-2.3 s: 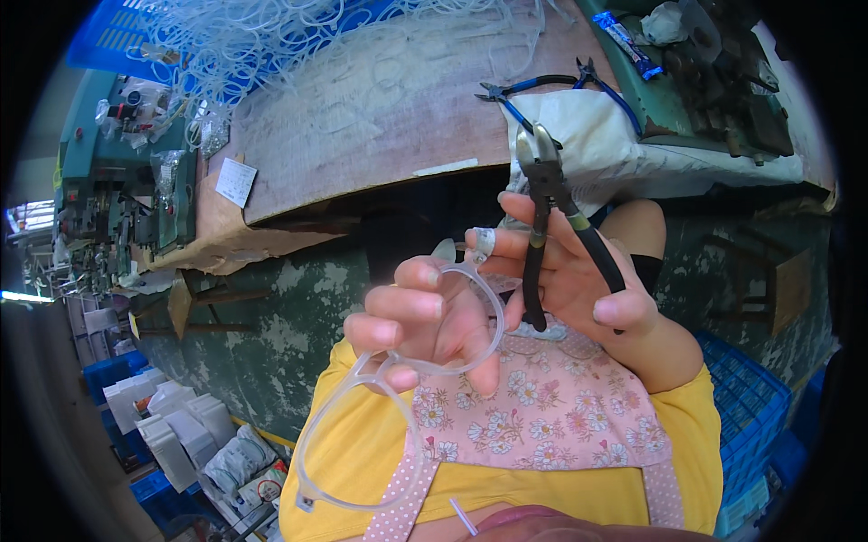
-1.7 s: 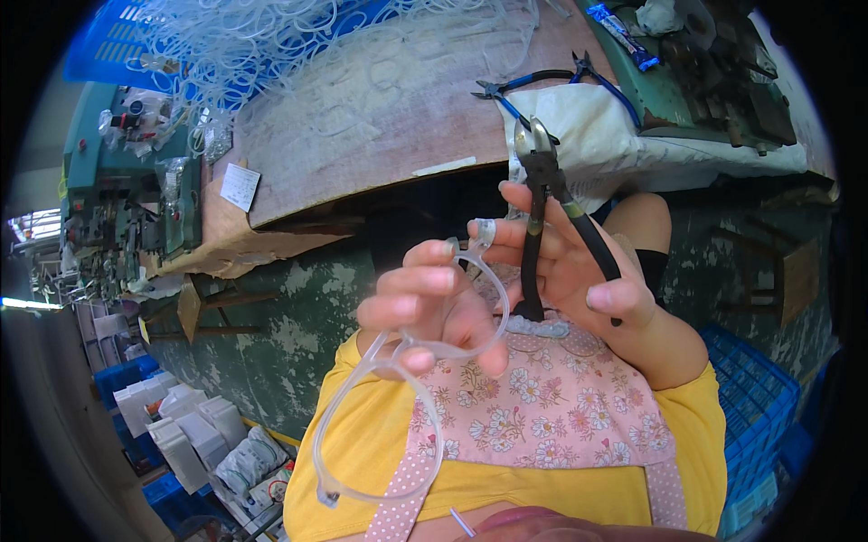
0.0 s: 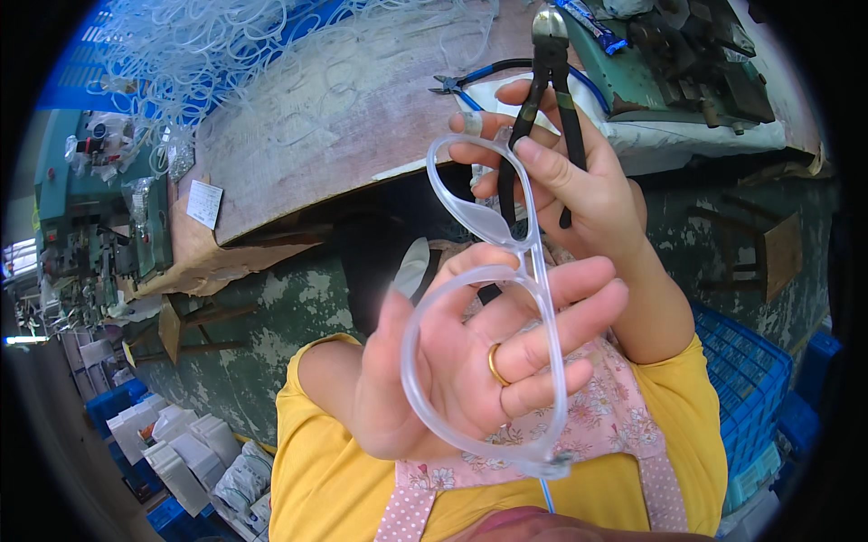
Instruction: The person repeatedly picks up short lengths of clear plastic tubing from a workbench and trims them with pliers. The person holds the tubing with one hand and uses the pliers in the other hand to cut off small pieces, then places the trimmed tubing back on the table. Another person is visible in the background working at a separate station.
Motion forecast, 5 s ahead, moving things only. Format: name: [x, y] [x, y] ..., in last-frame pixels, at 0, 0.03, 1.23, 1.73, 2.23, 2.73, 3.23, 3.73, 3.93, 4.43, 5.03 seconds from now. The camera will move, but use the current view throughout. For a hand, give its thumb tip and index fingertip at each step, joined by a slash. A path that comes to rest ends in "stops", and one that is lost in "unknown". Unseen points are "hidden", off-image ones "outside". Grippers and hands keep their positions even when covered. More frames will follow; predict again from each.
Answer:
black-handled cutting pliers: [548, 88] [548, 88] [519, 144] [508, 151] [494, 188] [430, 279] stops
clear plastic eyeglass frame: [515, 264] [519, 267] [449, 312] [475, 354] [271, 211] [323, 299] [349, 286] [345, 286] [346, 285] [337, 287] [347, 288]
left hand: [338, 268]/[510, 208] [339, 275]/[521, 209] [495, 290]/[392, 182] [497, 307]/[379, 236] [285, 257]/[309, 166] [319, 324]/[332, 244] [327, 316]/[363, 226] [325, 317]/[359, 224] [328, 316]/[361, 228] [326, 311]/[357, 224] [331, 312]/[368, 225]
right hand: [525, 143]/[491, 87] [525, 144]/[491, 88] [482, 214]/[469, 152] [476, 235]/[454, 165] [464, 285]/[468, 162] [490, 309]/[428, 274] [496, 309]/[418, 264] [483, 338]/[428, 265] [483, 332]/[426, 266] [491, 308]/[428, 262] [494, 328]/[431, 264]

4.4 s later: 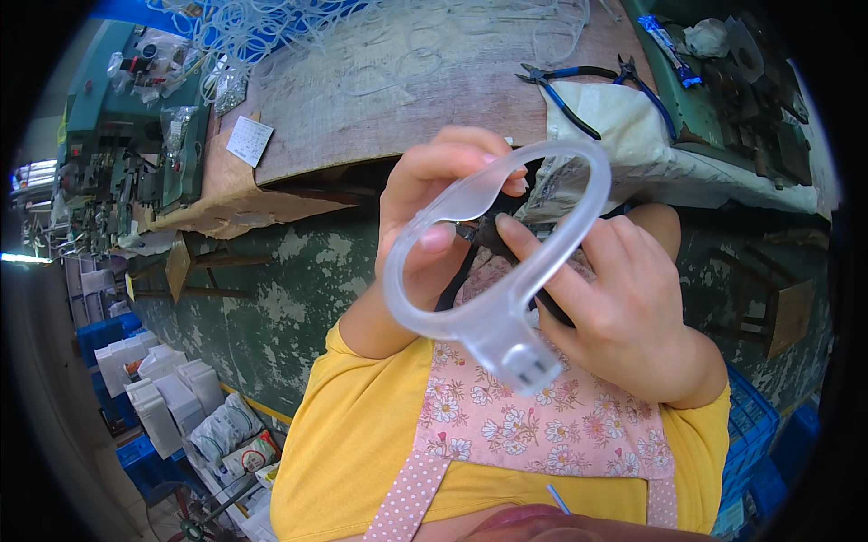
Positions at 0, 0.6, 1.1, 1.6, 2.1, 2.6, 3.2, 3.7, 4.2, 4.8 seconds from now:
black-handled cutting pliers: [513, 247] [514, 248] [524, 248] [523, 250] [520, 242] [523, 245] [585, 228] [599, 191] [595, 200] [532, 241]
clear plastic eyeglass frame: [445, 230] [455, 233] [423, 224] [387, 193] [400, 110] [394, 114] hidden hidden hidden hidden
clear plastic eyeglass frame: hidden hidden hidden hidden hidden hidden hidden [432, 62] [527, 129] [415, 128]
left hand: [421, 255]/[485, 170] [426, 257]/[496, 174] [422, 249]/[488, 161] [402, 240]/[471, 151] [406, 156]/[427, 99] [416, 158]/[409, 105] [459, 164]/[445, 116] [415, 98]/[421, 75] [482, 157]/[488, 115] [364, 127]/[421, 64]
right hand: [556, 291]/[517, 231] [554, 311]/[518, 234] [567, 284]/[522, 229] [572, 296]/[530, 235] [558, 282]/[516, 227] [550, 283]/[519, 228] [580, 279]/[585, 197] [597, 241]/[587, 166] [566, 239]/[588, 178] [557, 280]/[534, 223]

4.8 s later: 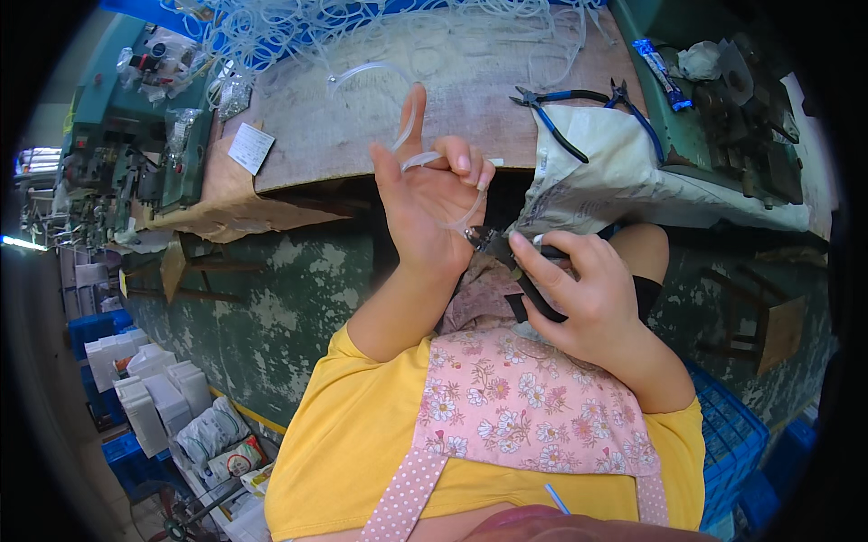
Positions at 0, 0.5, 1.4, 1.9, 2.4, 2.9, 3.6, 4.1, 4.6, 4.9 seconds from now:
black-handled cutting pliers: [515, 259] [509, 261] [517, 262] [531, 271] [581, 234] [514, 266] [509, 264] [558, 248] [539, 267] [551, 266]
clear plastic eyeglass frame: [408, 149] [406, 154] [456, 145] [486, 165] [430, 152] [408, 155] [413, 156] [459, 144] hidden hidden
left hand: [361, 146]/[417, 87] [356, 153]/[417, 87] [415, 120]/[487, 95] [461, 207]/[408, 104] [416, 196]/[424, 109] [392, 196]/[397, 100] [396, 194]/[404, 108] [430, 164]/[468, 103] [461, 81]/[460, 53] [397, 41]/[409, 26]
right hand: [539, 296]/[517, 242] [545, 293]/[507, 246] [552, 289]/[511, 249] [548, 318]/[522, 247] [586, 317]/[574, 194] [544, 308]/[513, 256] [540, 301]/[506, 250] [565, 277]/[552, 221] [546, 305]/[533, 240] [556, 309]/[547, 243]

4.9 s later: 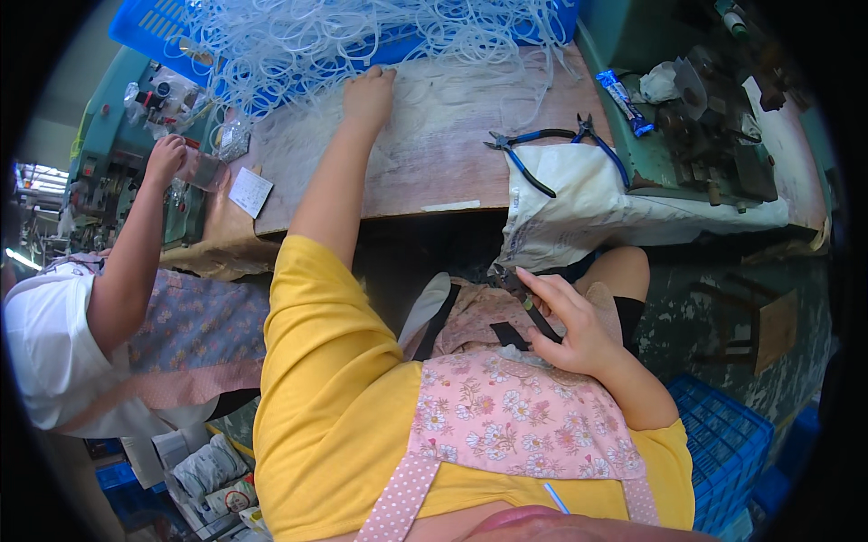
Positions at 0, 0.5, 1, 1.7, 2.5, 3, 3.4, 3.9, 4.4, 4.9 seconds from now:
black-handled cutting pliers: [526, 294] [535, 267] [538, 262] [491, 291] [498, 294] [520, 276] [487, 300] [485, 297] [526, 279] [510, 303]
clear plastic eyeglass frame: hidden [366, 87] [366, 114] [395, 192] [467, 188] [398, 197] [394, 202] [392, 206] [433, 195] hidden
left hand: [383, 91]/[394, 75] [387, 91]/[371, 74] [387, 137]/[353, 99] [375, 228]/[384, 151] [399, 199]/[459, 158] [376, 199]/[391, 150] [362, 201]/[386, 153] [352, 211]/[381, 161] [409, 179]/[455, 157] [493, 269]/[496, 235]
right hand: [534, 332]/[520, 273] [535, 307]/[525, 251] [523, 315]/[531, 236] [517, 328]/[488, 281] [528, 327]/[493, 278] [526, 335]/[515, 251] [519, 333]/[484, 291] [521, 332]/[482, 288] [537, 306]/[509, 260] [534, 338]/[506, 290]

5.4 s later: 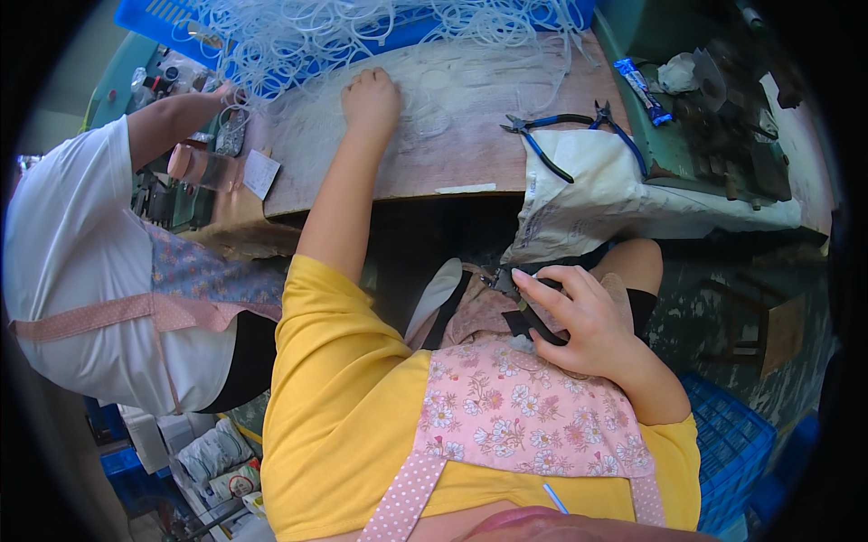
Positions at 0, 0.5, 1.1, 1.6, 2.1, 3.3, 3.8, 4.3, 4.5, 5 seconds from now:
black-handled cutting pliers: [522, 293] [524, 282] [534, 259] [540, 241] [511, 277] [524, 275] [512, 274] [513, 280] [509, 277] [542, 216]
clear plastic eyeglass frame: hidden hidden [377, 139] [430, 175] [441, 172] [451, 176] [492, 185] [509, 193] [515, 206] [510, 228]
left hand: [393, 87]/[376, 76] [405, 133]/[392, 140] [357, 122]/[377, 126] [399, 175]/[413, 192] [412, 196]/[438, 140] [413, 193]/[454, 140] [451, 189]/[509, 157] [421, 171]/[499, 159] [445, 172]/[507, 170] [480, 250]/[525, 200]
right hand: [540, 330]/[518, 276] [539, 322]/[522, 262] [541, 309]/[534, 241] [537, 299]/[538, 222] [529, 317]/[505, 259] [542, 312]/[516, 260] [549, 300]/[510, 266] [542, 314]/[511, 266] [537, 312]/[508, 256] [550, 283]/[527, 196]

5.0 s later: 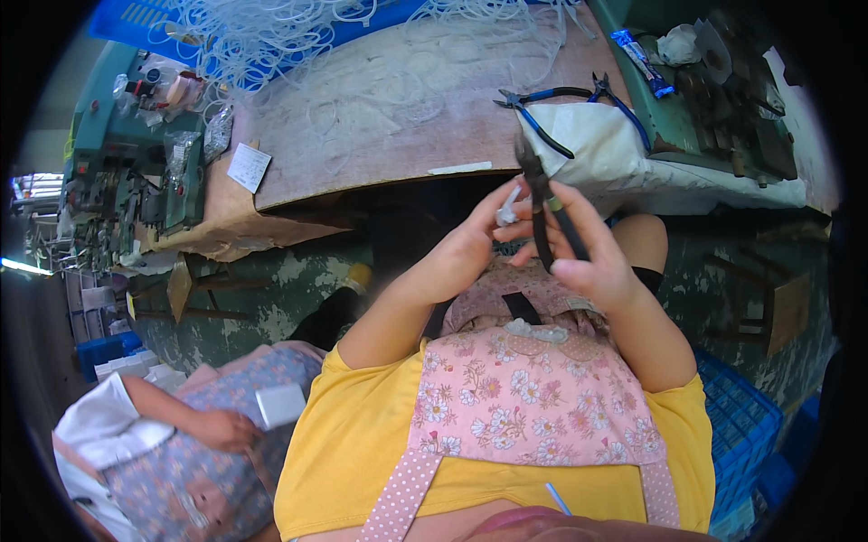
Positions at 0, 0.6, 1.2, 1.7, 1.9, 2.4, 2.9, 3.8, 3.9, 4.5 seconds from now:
black-handled cutting pliers: [542, 196] [498, 263] [508, 264] [513, 285] [521, 279] [513, 247] [509, 258] [520, 256] [516, 259] [530, 241]
clear plastic eyeglass frame: [509, 210] [387, 168] [402, 168] hidden hidden hidden hidden hidden hidden hidden
clear plastic eyeglass frame: hidden hidden hidden hidden hidden [403, 146] [400, 163] [459, 150] [477, 160] [400, 165]
left hand: [477, 236]/[523, 179] [351, 176]/[382, 111] [370, 178]/[425, 119] [386, 74]/[397, 58] [398, 51]/[402, 41] [327, 142]/[416, 88] [311, 175]/[404, 93] [378, 117]/[497, 102] [391, 117]/[512, 115] [380, 162]/[401, 105]
right hand: [553, 269]/[525, 175] [528, 302]/[494, 248] [542, 301]/[506, 250] [535, 325]/[508, 269] [541, 323]/[519, 259] [534, 288]/[513, 226] [544, 300]/[510, 245] [560, 287]/[521, 246] [559, 286]/[516, 249] [545, 293]/[529, 216]

